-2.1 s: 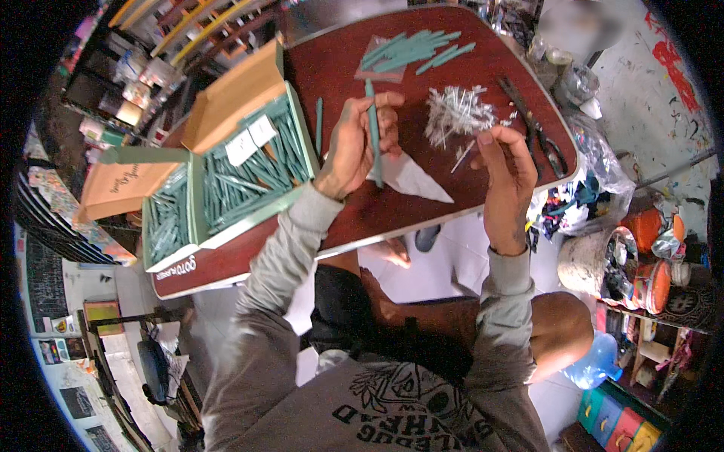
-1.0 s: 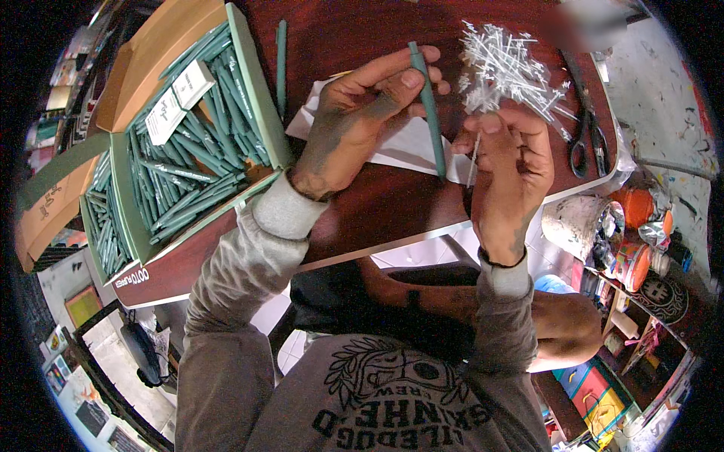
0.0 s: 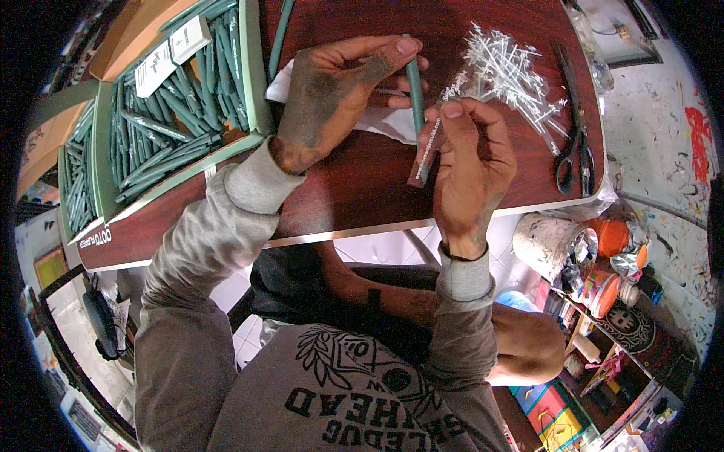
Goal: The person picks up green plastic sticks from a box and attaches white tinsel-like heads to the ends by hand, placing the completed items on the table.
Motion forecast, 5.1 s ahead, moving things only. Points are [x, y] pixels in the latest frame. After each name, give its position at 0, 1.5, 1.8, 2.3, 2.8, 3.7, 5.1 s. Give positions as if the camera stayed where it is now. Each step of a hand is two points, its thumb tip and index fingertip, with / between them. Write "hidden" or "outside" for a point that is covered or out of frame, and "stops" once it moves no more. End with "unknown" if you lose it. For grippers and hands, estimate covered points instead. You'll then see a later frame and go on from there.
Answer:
green plastic pen: [417, 107] [392, 125] [394, 119] [393, 116] [393, 116] [391, 114] [392, 110]
clear sticker strip with white lettering: [436, 130] [432, 144] [416, 151] [409, 148] [404, 122] [395, 118] [397, 115]
left hand: [409, 45]/[417, 58] [382, 65]/[388, 66] [373, 55]/[382, 54] [368, 52]/[381, 52] [367, 53]/[382, 40] [356, 61]/[385, 47] [365, 65]/[387, 50]
right hand: [455, 112]/[454, 104] [456, 121]/[460, 113] [423, 129]/[428, 120] [405, 135]/[420, 124] [406, 110]/[416, 105] [396, 106]/[406, 100] [399, 107]/[410, 101]

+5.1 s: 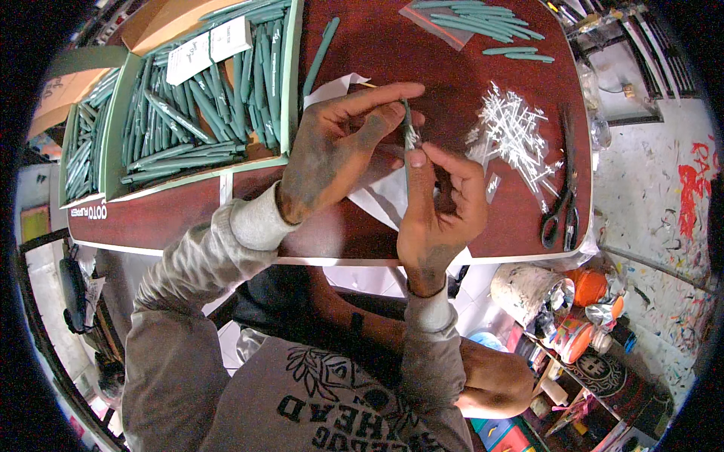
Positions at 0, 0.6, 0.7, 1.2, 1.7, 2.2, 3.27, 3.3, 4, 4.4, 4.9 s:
left hand: [396, 110]/[416, 98] [392, 118]/[411, 99] [391, 119]/[411, 99] [397, 127]/[413, 103] [397, 117]/[413, 107] [395, 118]/[413, 104] [391, 113]/[411, 104] [393, 114]/[411, 104] [403, 126]/[410, 109] stops
right hand: [417, 155]/[428, 151] [420, 167]/[429, 163] [418, 167]/[428, 162] [419, 170]/[428, 162] [419, 171]/[429, 163] [420, 171]/[430, 166] [417, 171]/[429, 165] stops

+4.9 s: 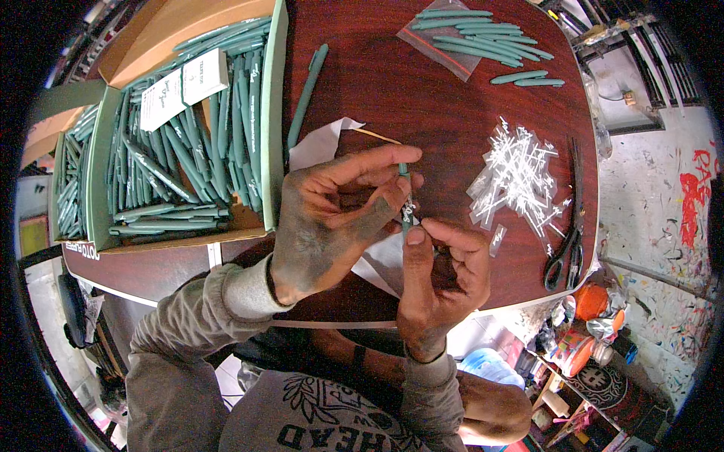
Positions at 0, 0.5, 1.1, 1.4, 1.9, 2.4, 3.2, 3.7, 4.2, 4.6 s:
left hand: [405, 183]/[410, 158] [403, 186]/[408, 157] [402, 182]/[408, 155] [403, 178]/[408, 153] [393, 169]/[413, 152] [394, 175]/[411, 155] [388, 165]/[406, 155] [397, 181]/[406, 156] [399, 183]/[406, 159] [401, 187]/[405, 160]

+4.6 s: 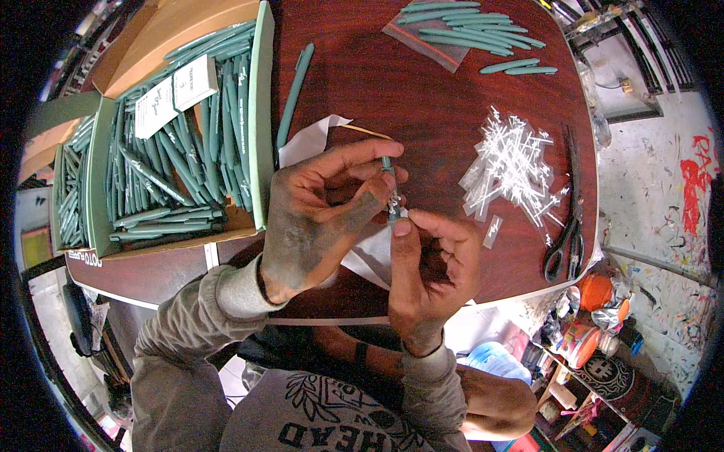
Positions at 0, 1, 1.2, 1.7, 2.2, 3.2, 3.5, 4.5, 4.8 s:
left hand: [390, 180]/[394, 154] [388, 180]/[393, 150] [387, 179]/[395, 149] [390, 179]/[394, 151] [393, 181]/[394, 151] [388, 183]/[394, 149] [389, 184]/[394, 149] [400, 186]/[391, 142] [405, 180]/[398, 137]
right hand: [403, 225]/[421, 218] [412, 223]/[407, 209] [410, 224]/[406, 210] [410, 229]/[407, 215] [408, 229]/[406, 215] [406, 230]/[403, 218] [408, 231]/[403, 215] [396, 241]/[415, 214] [399, 238]/[417, 222]

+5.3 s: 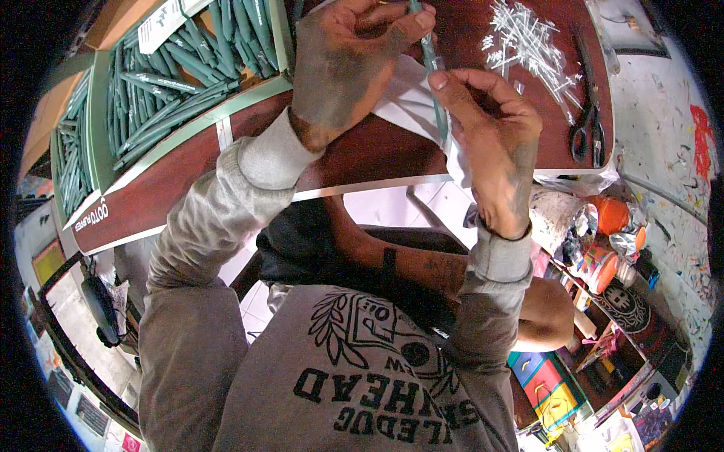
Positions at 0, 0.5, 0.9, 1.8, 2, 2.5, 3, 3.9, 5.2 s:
green plastic pen: [432, 66] [463, 61] [575, 135] [651, 190] [656, 184] [692, 130] hidden hidden hidden
clear sticker strip with white lettering: [433, 66] [463, 64] [578, 133] [647, 196] [652, 191] [653, 216] [676, 231] [691, 224] [698, 226]
left hand: [428, 18]/outside outside [619, 94]/[572, 24] unknown
right hand: [438, 87]/[443, 85] [471, 85]/[471, 74] [585, 158]/[565, 125] [623, 233]/[601, 202] [627, 240]/[606, 204] [623, 265]/[629, 259] [632, 264]/[637, 248] [641, 255]/[618, 221] [647, 277]/[643, 256]

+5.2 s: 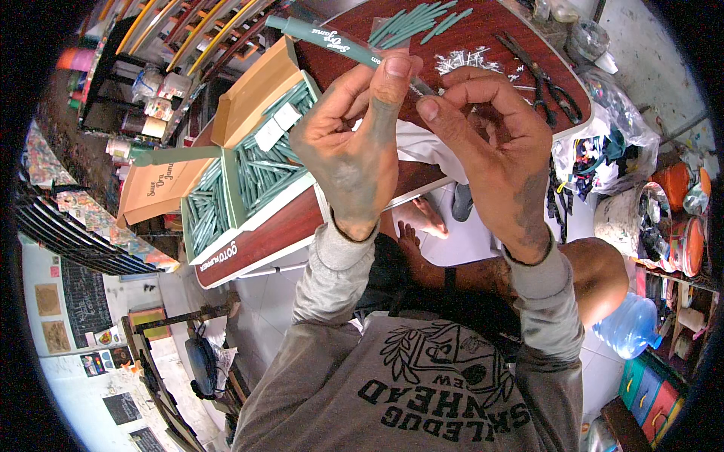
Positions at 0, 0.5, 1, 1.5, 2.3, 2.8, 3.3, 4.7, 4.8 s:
green plastic pen: [360, 53] [356, 52] [354, 52] [334, 42] [371, 24] [442, 15] [420, 34] [525, 161] [516, 159]
clear sticker strip with white lettering: [402, 76] [399, 75] [397, 75] [379, 71] [407, 61] [460, 50] hidden hidden hidden
left hand: [400, 67]/[395, 60] [396, 66]/[392, 57] [393, 67]/[387, 54] [371, 53]/[372, 42] [413, 56]/[409, 39] [492, 124]/[485, 78] outside [483, 240]/[484, 224] [479, 238]/[482, 219]
right hand: [433, 110]/[443, 108] [430, 104]/[438, 87] [426, 110]/[436, 113] [432, 117]/[436, 120] [459, 121]/[448, 124] [487, 132]/[465, 131] [478, 133]/[465, 124] [531, 152]/[520, 161] [518, 143]/[506, 157]

